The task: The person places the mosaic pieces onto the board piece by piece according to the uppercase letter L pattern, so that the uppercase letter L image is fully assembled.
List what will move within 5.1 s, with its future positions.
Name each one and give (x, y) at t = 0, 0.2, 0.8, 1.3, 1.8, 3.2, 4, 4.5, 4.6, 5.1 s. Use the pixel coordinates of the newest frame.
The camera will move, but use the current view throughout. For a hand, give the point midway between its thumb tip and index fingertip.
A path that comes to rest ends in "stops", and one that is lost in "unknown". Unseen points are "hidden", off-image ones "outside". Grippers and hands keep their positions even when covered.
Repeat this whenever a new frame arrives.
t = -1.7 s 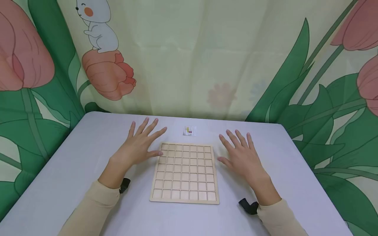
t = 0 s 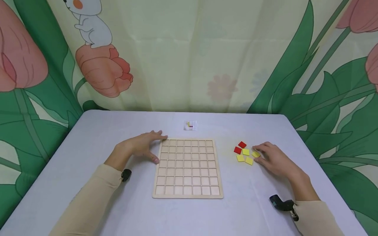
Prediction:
yellow square tile: (256, 154) (256, 154) (256, 152) (254, 147) (252, 142) (224, 138) (203, 141) (188, 143) (185, 143) (183, 146)
right hand: (256, 155) (256, 156) (257, 154) (255, 149) (251, 143) (223, 140) (202, 144) (186, 147) (184, 147) (180, 150)

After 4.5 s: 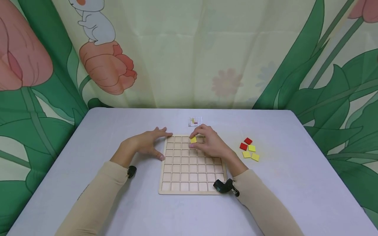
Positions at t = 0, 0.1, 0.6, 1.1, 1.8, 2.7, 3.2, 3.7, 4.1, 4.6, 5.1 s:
yellow square tile: (193, 140) (190, 140) (188, 143) (187, 145) stops
right hand: (191, 144) (189, 144) (185, 147) (189, 146) (194, 144) (233, 144) (246, 149) (255, 154) (256, 155) (258, 157) (254, 153)

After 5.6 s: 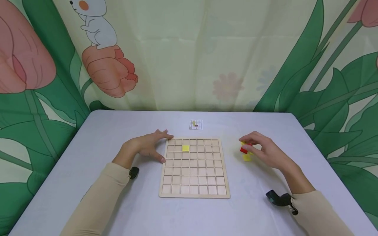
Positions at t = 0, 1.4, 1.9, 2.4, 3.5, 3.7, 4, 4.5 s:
yellow square tile: (243, 143) (200, 144) (189, 148) (185, 154) stops
right hand: (244, 146) (201, 146) (189, 150) (184, 157) (193, 160) (198, 160) (212, 155) (232, 156)

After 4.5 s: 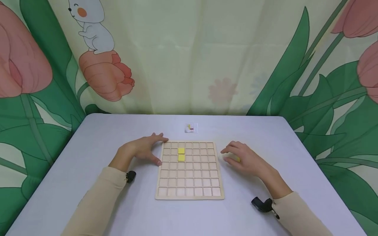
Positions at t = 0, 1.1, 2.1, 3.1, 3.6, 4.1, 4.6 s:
yellow square tile: (246, 153) (246, 153) (246, 153) (242, 148) (229, 147) (213, 146) (206, 146)
right hand: (226, 158) (246, 158) (247, 152) (242, 148) (229, 148) (215, 147) (206, 147)

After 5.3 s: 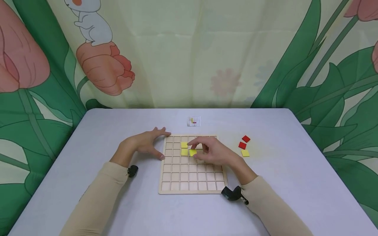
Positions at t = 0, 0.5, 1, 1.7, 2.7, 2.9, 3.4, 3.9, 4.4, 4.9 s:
yellow square tile: (193, 152) (186, 155) (184, 158) stops
right hand: (193, 152) (185, 155) (182, 156) (183, 158) (209, 159) (215, 158) (228, 152) (237, 153) (245, 153) (248, 157)

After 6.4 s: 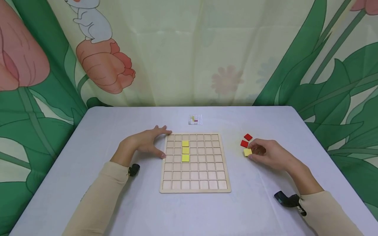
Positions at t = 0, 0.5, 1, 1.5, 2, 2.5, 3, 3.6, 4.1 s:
yellow square tile: (247, 152) (245, 152) (239, 148) (231, 145) (218, 147) (209, 148) (197, 153) (188, 161) (184, 165)
right hand: (252, 156) (250, 155) (243, 152) (235, 148) (222, 150) (213, 150) (200, 157) (190, 163) (187, 167)

